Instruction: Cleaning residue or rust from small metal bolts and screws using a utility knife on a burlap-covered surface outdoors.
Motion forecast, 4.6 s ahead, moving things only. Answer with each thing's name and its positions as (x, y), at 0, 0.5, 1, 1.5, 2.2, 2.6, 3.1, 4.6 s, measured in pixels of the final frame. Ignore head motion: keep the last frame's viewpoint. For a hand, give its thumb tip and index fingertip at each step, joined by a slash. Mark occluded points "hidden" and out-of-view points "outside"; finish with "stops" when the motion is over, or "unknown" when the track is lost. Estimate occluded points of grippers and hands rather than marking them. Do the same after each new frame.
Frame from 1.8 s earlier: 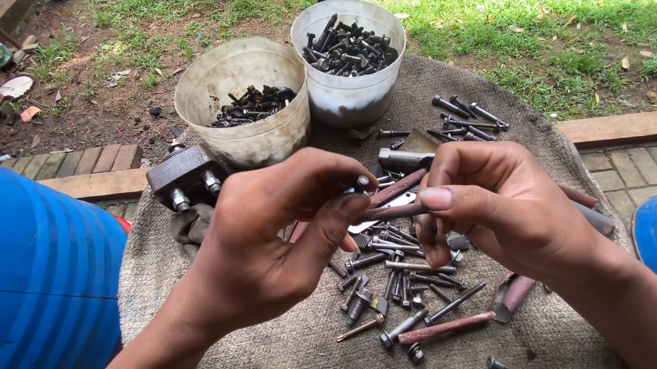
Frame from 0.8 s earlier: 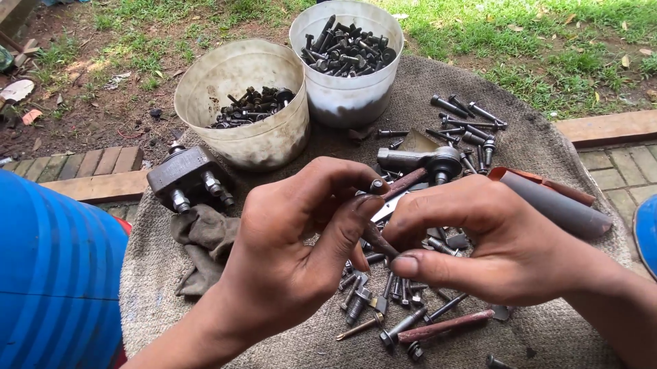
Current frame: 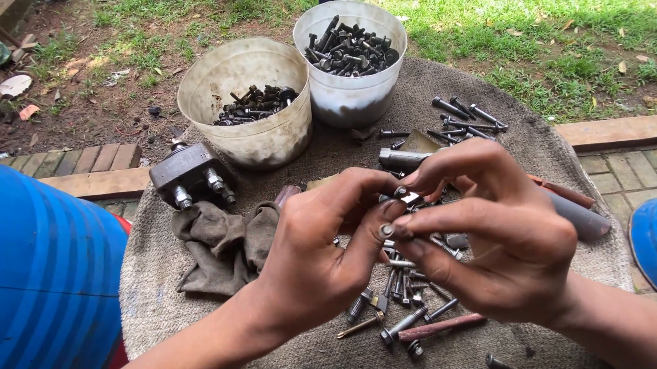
small flanged metal bolt: (399, 193) (387, 195) (391, 209) (409, 228) (414, 225) (402, 212) (399, 216) hidden
thin reddish sandpaper roll: (388, 230) (407, 239) (415, 245) (422, 257) (415, 240) (412, 224) (425, 214) (409, 282)
left hand: (395, 207)/(399, 196) (386, 205)/(401, 186) (390, 220)/(408, 195) (396, 241)/(426, 205) (399, 235)/(424, 208) (395, 228)/(409, 203) (392, 231)/(406, 210) (393, 218)/(409, 195)
right hand: (410, 239)/(406, 220) (404, 230)/(415, 220) (436, 252)/(419, 246) (443, 233)/(422, 224) (438, 237)/(419, 208) (413, 223)/(411, 217) (420, 226)/(416, 219) (411, 222)/(407, 236)

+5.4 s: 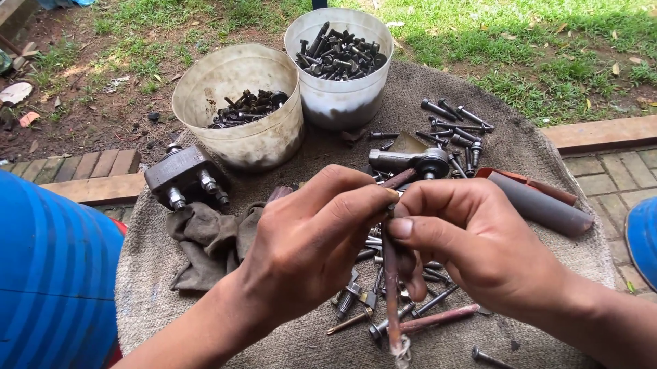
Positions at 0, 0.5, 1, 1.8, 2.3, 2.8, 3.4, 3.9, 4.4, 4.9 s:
small flanged metal bolt: (390, 209) hidden hidden hidden (403, 242) (401, 224) (398, 222) (403, 221) (383, 223) (393, 228)
thin reddish sandpaper roll: (392, 289) (398, 282) (405, 215) (421, 232) hidden hidden (456, 293) (451, 293) (443, 261) (436, 229)
left hand: (372, 215)/(388, 190) (377, 215)/(389, 199) (377, 224)/(392, 208) (362, 231)/(393, 211) (376, 239)/(412, 226) (386, 230)/(408, 220) (388, 229)/(405, 217) (395, 228)/(408, 217) (377, 227)/(400, 206) (384, 236)/(410, 215)
right hand: (392, 226)/(399, 250) (400, 215)/(401, 234) (414, 169)/(417, 185) (421, 225)/(411, 218) (412, 235)/(412, 225) (410, 224)/(412, 225) (406, 228)/(412, 234) (408, 226)/(413, 229) (424, 215)/(401, 210) (386, 250)/(402, 220)

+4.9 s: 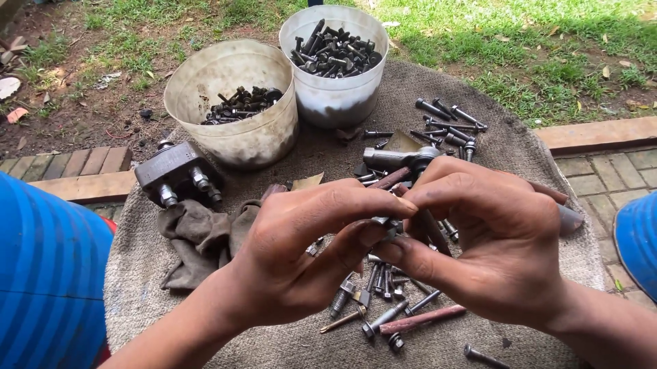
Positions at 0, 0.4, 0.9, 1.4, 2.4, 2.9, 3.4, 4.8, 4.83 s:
small flanged metal bolt: (386, 222) (376, 221) (381, 233) (387, 245) (375, 225) (394, 244) (392, 239) stops
left hand: (377, 230)/(403, 209) (373, 231)/(387, 210) (374, 251)/(398, 229) (376, 254)/(391, 233) (368, 233)/(372, 213) (382, 252)/(393, 238) (378, 246)/(390, 234) (383, 257)/(397, 240) (383, 256)/(398, 240)
right hand: (379, 244)/(395, 215) (396, 234)/(396, 205) (414, 246)/(400, 226) (420, 261)/(413, 239) (403, 245)/(404, 239) (391, 246)/(403, 255) (402, 241)/(405, 254) (418, 260)/(401, 246) (417, 261)/(399, 248)

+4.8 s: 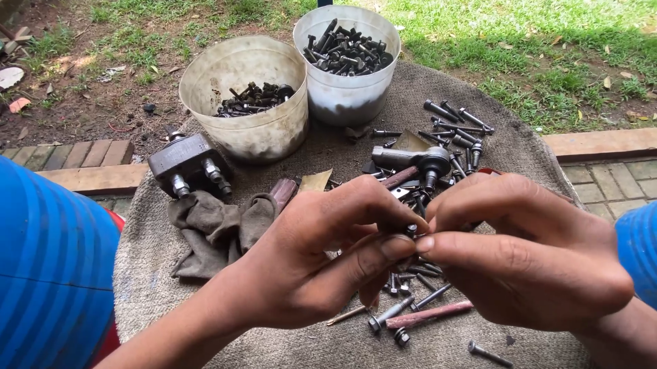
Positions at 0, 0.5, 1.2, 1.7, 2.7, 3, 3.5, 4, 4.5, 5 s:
small flanged metal bolt: (411, 231) (409, 228) (403, 221) (405, 220) (394, 225) (407, 237) (416, 230) (417, 230) (418, 235) (412, 228)
thin reddish sandpaper roll: hidden hidden hidden hidden (421, 220) (408, 225) (418, 213) (421, 219) (439, 257) (419, 221)
left hand: (402, 249)/(416, 235) (403, 243)/(415, 235) (400, 236)/(397, 230) (400, 235)/(398, 228) (389, 239)/(390, 194) (402, 253)/(396, 207) (402, 242)/(405, 213) (403, 240)/(404, 215) (403, 242)/(407, 223) (395, 233)/(395, 220)
right hand: (434, 256)/(417, 242) (441, 254)/(427, 243) (432, 244)/(418, 235) (435, 245)/(422, 236) (443, 240)/(440, 220) (420, 247)/(425, 227) (426, 234)/(426, 203) (423, 236)/(425, 218) (430, 240)/(434, 217) (430, 240)/(427, 223)

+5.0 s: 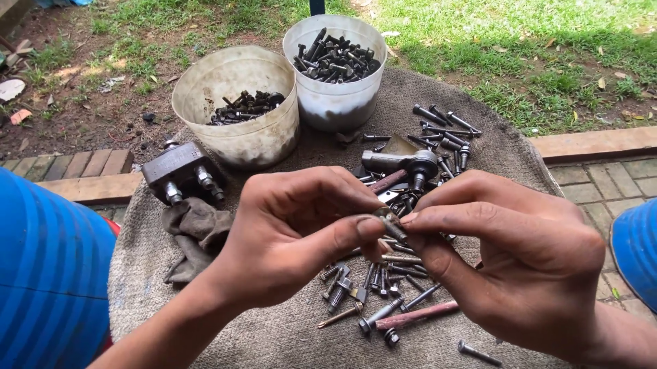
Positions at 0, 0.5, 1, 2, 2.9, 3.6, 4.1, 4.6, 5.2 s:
small flanged metal bolt: (392, 228) (399, 242) (402, 246) (399, 233) (400, 232) (401, 232) (401, 234) (404, 238) (393, 246)
thin reddish sandpaper roll: (400, 220) (394, 223) (396, 223) (392, 218) (423, 251) (407, 223) (401, 220) (405, 226) (447, 230)
left hand: (376, 232)/(376, 220) (388, 249)/(388, 235) (387, 251)/(389, 233) (383, 238)/(382, 227) (382, 240)/(384, 224) (389, 236)/(390, 229) (388, 240)/(386, 228) (389, 241)/(388, 233) (376, 254)/(384, 228)
right hand: (411, 239)/(407, 223) (402, 233)/(403, 221) (410, 228)/(408, 222) (419, 227)/(407, 216) (405, 233)/(418, 214) (410, 227)/(418, 222) (412, 230)/(420, 236) (416, 236)/(491, 293) (435, 220)/(470, 258)

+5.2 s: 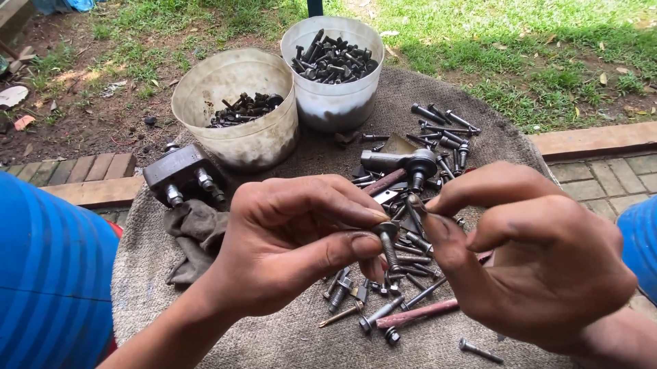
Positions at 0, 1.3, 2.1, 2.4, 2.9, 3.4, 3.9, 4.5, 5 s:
small flanged metal bolt: (388, 244) (359, 199) (367, 194) (361, 198) (350, 207) hidden hidden hidden hidden
thin reddish sandpaper roll: (443, 228) (367, 307) stops
dirty gray-brown rag: (195, 237) (195, 237) (195, 237) (233, 288) (364, 320) (382, 301) outside (420, 366) hidden
left hand: (371, 252)/(379, 227) (353, 204)/(357, 188) (313, 177)/(279, 192) (243, 240)/(240, 234) (325, 199)/(341, 191) (362, 224)/(348, 220) (357, 236)/(382, 222) (369, 239)/(371, 237) (383, 254)/(374, 217)
right hand: (430, 218)/(466, 255) (364, 231)/(366, 208) (369, 197)/(370, 191) (381, 187)/(379, 184) (355, 223)/(352, 208) (365, 234)/(364, 218) (386, 236)/(367, 206) (371, 245)/(378, 217) (379, 229)/(386, 211)

